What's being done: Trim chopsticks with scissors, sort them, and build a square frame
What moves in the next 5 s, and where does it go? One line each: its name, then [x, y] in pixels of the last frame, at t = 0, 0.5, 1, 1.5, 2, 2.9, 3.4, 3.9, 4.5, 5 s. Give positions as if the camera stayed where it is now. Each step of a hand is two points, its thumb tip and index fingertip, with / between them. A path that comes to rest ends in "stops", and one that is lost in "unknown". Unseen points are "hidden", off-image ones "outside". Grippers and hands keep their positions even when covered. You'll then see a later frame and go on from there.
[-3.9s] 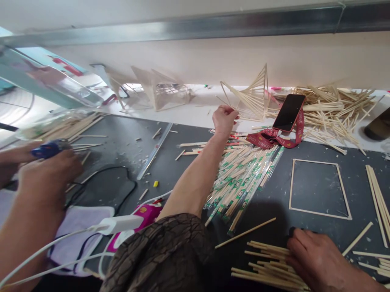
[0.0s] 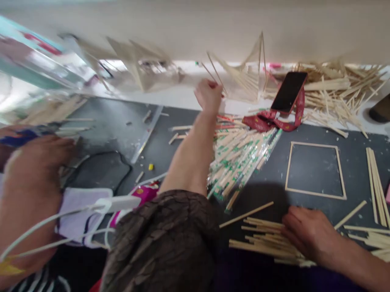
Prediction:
short wooden chopstick: hidden [273, 159] [263, 199] [263, 201] [258, 195] hidden hidden hidden hidden [266, 208]
right hand: [287, 225]/[291, 234] [291, 224]/[292, 224] [299, 232]/[300, 228] [299, 241]/[302, 241] [298, 246]/[303, 247] [296, 241]/[302, 238] [297, 225]/[300, 223] [311, 247]/[313, 245] [303, 244]/[302, 248] [310, 210]/[308, 210]

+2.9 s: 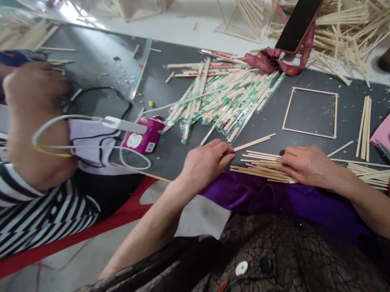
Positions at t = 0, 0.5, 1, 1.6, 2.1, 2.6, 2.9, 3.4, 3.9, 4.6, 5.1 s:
short wooden chopstick: hidden hidden hidden hidden [258, 132] [269, 115] [266, 122] [261, 119] [263, 121] [259, 119] [257, 116]
bare wooden chopstick: hidden hidden hidden hidden hidden [297, 132] [307, 126] [314, 131] [289, 148] [281, 146] [281, 146]
left hand: [232, 153]/[231, 155] [249, 168]/[252, 166] [251, 173]/[254, 171] [249, 158]/[253, 152] [253, 146]/[253, 147] [267, 138]/[267, 134] [270, 142]/[270, 137] [266, 138]/[265, 135] [267, 141]/[266, 136] [265, 139]/[264, 135] [262, 136]/[261, 132]
right hand: [282, 165]/[287, 167] [284, 156]/[287, 158] [293, 171]/[295, 171] [287, 162]/[286, 169] [297, 145]/[295, 148] [298, 140]/[300, 147] [302, 133]/[304, 139] [313, 136]/[312, 141] [317, 147]/[314, 149] [307, 149]/[305, 152] [303, 166]/[305, 174]

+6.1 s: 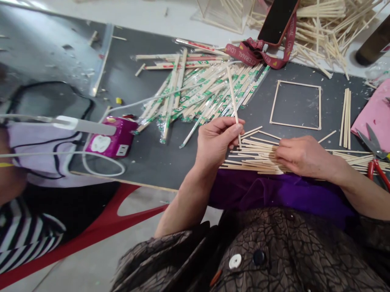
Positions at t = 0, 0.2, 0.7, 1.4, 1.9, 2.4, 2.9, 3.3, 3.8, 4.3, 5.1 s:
short wooden chopstick: [234, 106] [236, 106] [230, 107] [231, 107] [234, 107] [225, 105] [256, 122] [270, 138] [252, 79] [251, 90] [250, 91]
bare wooden chopstick: hidden hidden hidden [282, 122] [263, 136] [262, 132] stops
bare wooden chopstick: hidden hidden hidden hidden hidden hidden [267, 144] [273, 137] [255, 80] [254, 90] [253, 91]
left hand: [245, 126]/[243, 124] [245, 126]/[243, 124] [241, 124]/[240, 123] [241, 126]/[240, 122] [243, 127]/[242, 124] [237, 122]/[236, 121] [251, 139]/[251, 143] [263, 153]/[264, 154] [263, 97]/[258, 99] [257, 103]/[252, 105] [257, 102]/[251, 106]
right hand: [277, 158]/[281, 161] [282, 158]/[282, 160] [278, 161]/[279, 163] [284, 130]/[282, 130] [276, 152]/[274, 153] [275, 161]/[276, 164] [285, 140]/[285, 144] [284, 128]/[285, 127] [290, 127]/[286, 118] [286, 131]/[281, 129] [278, 137]/[276, 137]

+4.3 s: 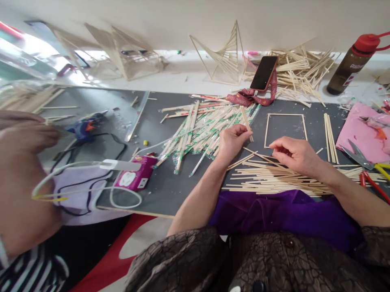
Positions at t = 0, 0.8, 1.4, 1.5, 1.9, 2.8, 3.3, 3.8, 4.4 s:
short wooden chopstick: [246, 123] [245, 124] [239, 127] [245, 128] [251, 142] [165, 52] [176, 52] [195, 64] [193, 61]
bare wooden chopstick: [249, 123] [248, 124] [242, 126] [248, 128] [257, 141] [238, 185] stops
left hand: [252, 132]/[249, 135] [252, 132]/[248, 136] [251, 134]/[246, 137] [258, 140]/[253, 142] [267, 155]/[262, 158] [185, 61]/[180, 57] [185, 57]/[188, 64] [200, 62]/[201, 65] [201, 67]/[203, 73]
right hand: [274, 153]/[271, 152] [271, 159]/[269, 159] [271, 157]/[270, 159] [270, 156]/[269, 156] [264, 162]/[264, 160] [263, 180]/[257, 182] [259, 169]/[256, 178] [259, 170]/[257, 179] [262, 174]/[258, 180]

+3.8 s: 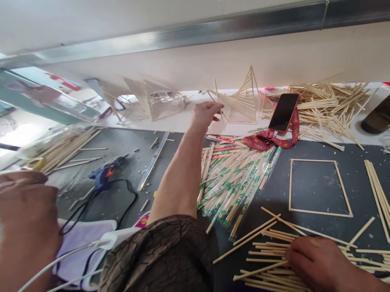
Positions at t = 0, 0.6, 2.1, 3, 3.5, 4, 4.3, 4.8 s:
short wooden chopstick: [218, 107] [216, 108] [220, 112] [222, 115] [224, 114] [218, 117] [205, 124] [297, 220]
left hand: [222, 105]/[223, 107] [224, 112]/[224, 116] [225, 119]/[227, 116] [226, 121]/[229, 118] [226, 121]/[231, 117] [215, 110]/[218, 110] [223, 134]/[221, 131] [315, 243]/[308, 228]

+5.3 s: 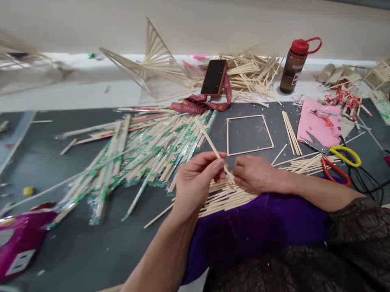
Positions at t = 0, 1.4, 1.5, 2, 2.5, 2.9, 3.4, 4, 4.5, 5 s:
short wooden chopstick: [215, 151] [232, 161] [231, 161] [221, 155] [210, 152] [212, 155] [211, 155] [213, 156] [217, 159] [213, 154]
bare wooden chopstick: hidden [284, 161] [285, 157] [226, 152] [215, 155] [217, 160] [216, 158] [218, 155] [223, 157] [229, 151]
left hand: [224, 161]/[224, 156] [239, 169]/[238, 166] [239, 168]/[238, 166] [232, 158]/[232, 159] [222, 153]/[223, 154] [221, 154]/[221, 155] [223, 155]/[222, 155] [222, 154]/[223, 158] [227, 156]/[227, 165] [225, 159]/[224, 161]
right hand: [232, 178]/[237, 176] [298, 151]/[299, 156] [305, 149]/[305, 155] [252, 159]/[252, 160] [237, 165]/[240, 171] [239, 171]/[242, 178] [242, 170]/[247, 178] [240, 176]/[243, 180] [240, 179]/[241, 182] [243, 172]/[246, 177]

